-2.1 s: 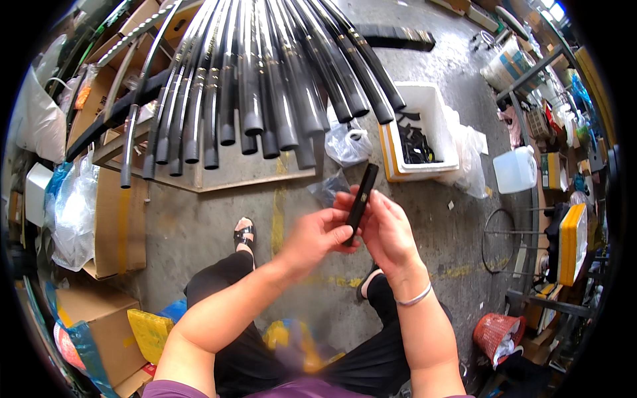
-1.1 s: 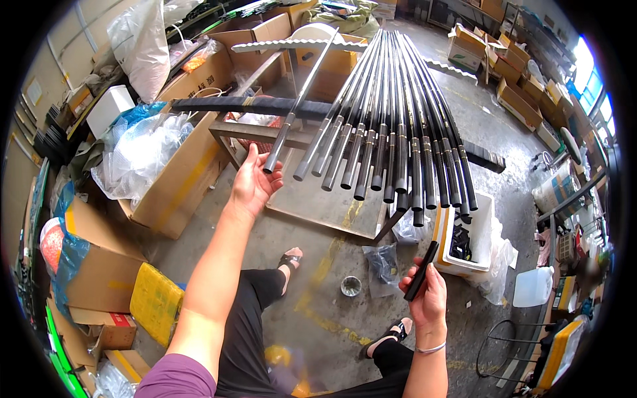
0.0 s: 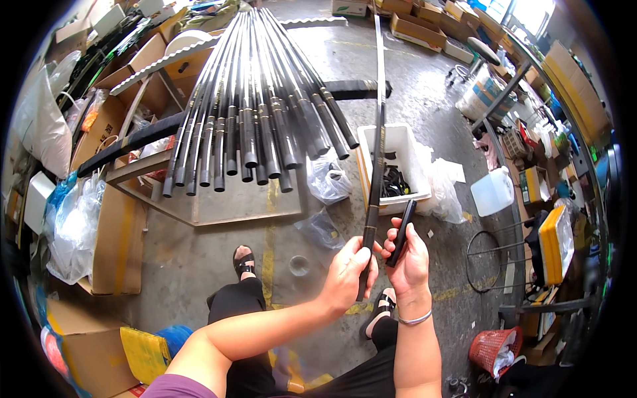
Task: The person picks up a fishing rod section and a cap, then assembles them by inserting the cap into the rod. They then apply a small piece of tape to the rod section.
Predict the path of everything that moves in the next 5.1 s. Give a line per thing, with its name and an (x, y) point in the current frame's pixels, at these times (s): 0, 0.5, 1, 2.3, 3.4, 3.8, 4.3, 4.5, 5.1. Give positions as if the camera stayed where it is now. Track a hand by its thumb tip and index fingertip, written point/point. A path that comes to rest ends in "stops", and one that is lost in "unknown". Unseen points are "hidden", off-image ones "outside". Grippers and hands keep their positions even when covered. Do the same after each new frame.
black fishing rod section with gold lettering: (379, 141) (364, 160) (374, 182) (379, 190) (378, 161) stops
short black tubular rod cap: (401, 234) (382, 303) (366, 326) (377, 311) (373, 306) (375, 308) (370, 308) stops
left hand: (368, 247)/(379, 247) (357, 233)/(368, 244) (374, 226)/(382, 240) (381, 236)/(384, 248) (375, 239)/(383, 248) (374, 235)/(388, 240) (373, 239)/(383, 240) (375, 244)/(380, 236) (374, 236)/(383, 234)
right hand: (412, 224)/(396, 222) (387, 295)/(373, 295) (369, 321)/(359, 319) (383, 298)/(366, 294) (384, 303)/(361, 293) (383, 312)/(364, 297) (379, 310)/(359, 297) (378, 309)/(356, 299) (384, 301)/(354, 298)

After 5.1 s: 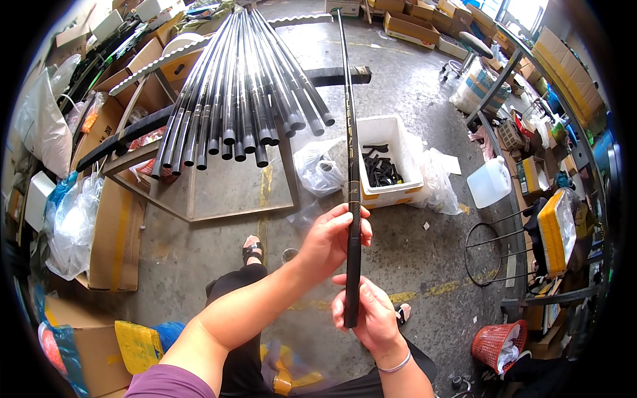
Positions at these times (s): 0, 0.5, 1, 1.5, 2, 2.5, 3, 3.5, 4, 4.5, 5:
black fishing rod section with gold lettering: (352, 136) (352, 135) (353, 135) (352, 136) (351, 137) (347, 136) (346, 149) (345, 150) (341, 145) (342, 148) (342, 154)
right hand: (368, 282)/(337, 281) (365, 285)/(337, 280) (369, 282)/(336, 281) (370, 283)/(339, 278) (374, 281)/(344, 277) (371, 281)/(354, 279) (373, 279)/(350, 279) (371, 280)/(349, 279) (366, 283)/(357, 276) (371, 277)/(352, 277) (373, 274)/(348, 279)

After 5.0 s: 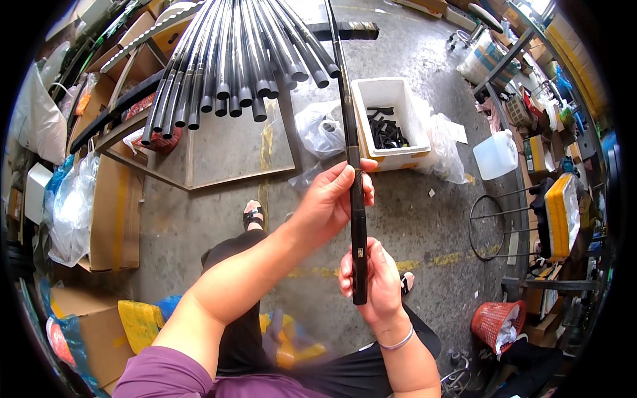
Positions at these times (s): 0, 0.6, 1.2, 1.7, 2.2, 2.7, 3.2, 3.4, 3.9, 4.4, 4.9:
left hand: (350, 167)/(373, 165) (349, 169)/(371, 170) (351, 171)/(374, 169) (359, 177)/(366, 169) (358, 177)/(371, 179) (356, 177)/(374, 181) (361, 185)/(376, 189) unknown
right hand: (381, 242)/(354, 247) (376, 245)/(346, 251) (379, 245)/(346, 252) (373, 246)/(344, 253) (380, 243)/(349, 251) (381, 245)/(352, 251) (383, 238)/(355, 245) (382, 237)/(353, 244) (383, 241)/(348, 246) (382, 246)/(347, 251) (378, 257)/(348, 258)

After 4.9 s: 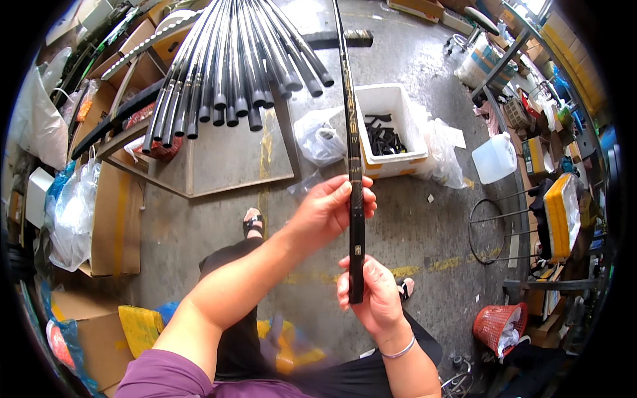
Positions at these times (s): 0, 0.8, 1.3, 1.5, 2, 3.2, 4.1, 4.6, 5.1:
black fishing rod section with gold lettering: (351, 113) (350, 98) (349, 99) (349, 99) (349, 100) (351, 113) (351, 113) (358, 112) (360, 119)
short black tubular rod cap: (356, 262) (356, 262) (355, 262) (355, 262) (354, 261) (354, 262) (355, 261) (368, 274) (370, 272)

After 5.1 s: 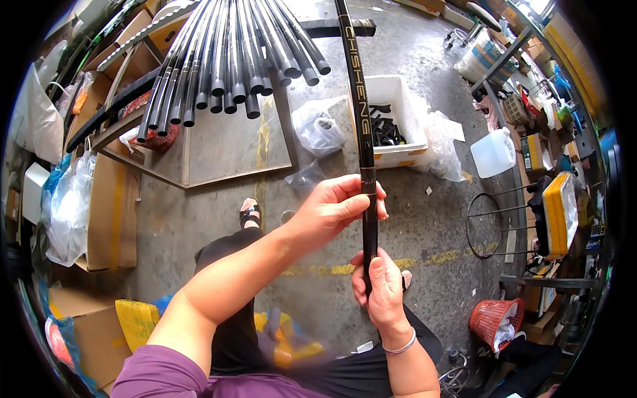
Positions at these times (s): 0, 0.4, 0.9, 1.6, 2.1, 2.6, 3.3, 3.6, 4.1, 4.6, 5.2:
black fishing rod section with gold lettering: (361, 107) (364, 104) (361, 104) (365, 105) (385, 108) (334, 93) (381, 117) (414, 121) (395, 115) (395, 110) (375, 109)
short black tubular rod cap: (370, 264) (373, 259) (373, 258) (367, 265) (378, 272) (371, 286) (400, 270) (411, 258) (397, 251) (404, 245) (391, 238)
left hand: (367, 199)/(381, 193) (370, 198)/(384, 197) (364, 184)/(384, 185) (361, 137)/(388, 154) (381, 141)/(407, 162) (326, 116)/(361, 136) (394, 173)/(407, 170) (411, 241)/(413, 220) (402, 222)/(404, 212) (384, 221)/(400, 206) (372, 187)/(388, 181)
right hand: (377, 257)/(355, 261) (378, 252)/(360, 258) (379, 251)/(361, 257) (371, 264)/(355, 270) (383, 281)/(364, 283) (348, 302)/(356, 292) (373, 271)/(364, 257) (384, 255)/(378, 247) (371, 251)/(370, 241) (380, 245)/(371, 232) (372, 240)/(362, 231)

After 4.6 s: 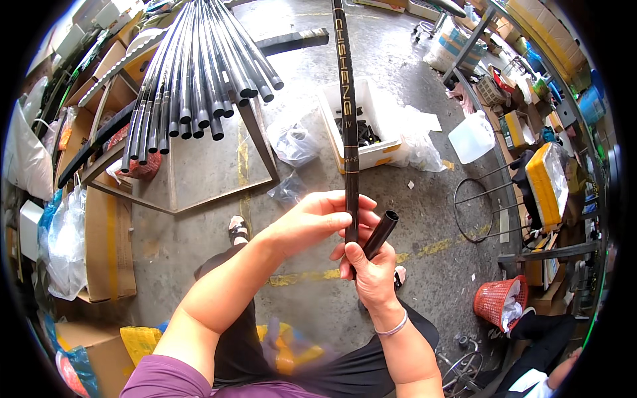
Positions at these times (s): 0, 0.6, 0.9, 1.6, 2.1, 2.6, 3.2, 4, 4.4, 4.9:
black fishing rod section with gold lettering: (349, 111) (332, 113) (323, 110) (365, 126) (417, 131) (446, 151) (448, 154) (458, 164) (452, 147) (447, 133)
short black tubular rod cap: (377, 239) (365, 234) (371, 232) (410, 233) (433, 245) (451, 252) (454, 259) (463, 231) (461, 262) (464, 256)
left hand: (351, 218)/(369, 202) (337, 188)/(354, 180) (330, 181)/(346, 176) (366, 195)/(375, 190) (419, 209)/(423, 204) (441, 223)/(443, 216) (441, 229)/(443, 222) (446, 247)/(448, 241) (446, 222)/(449, 217) (440, 223)/(443, 219)
right hand: (351, 242)/(344, 231) (345, 238)/(338, 231) (382, 226)/(365, 223) (418, 236)/(410, 224) (439, 248)/(433, 236) (457, 258)/(455, 243) (461, 260)/(458, 253) (468, 241)/(466, 227) (465, 270)/(464, 257) (468, 264)/(466, 249)

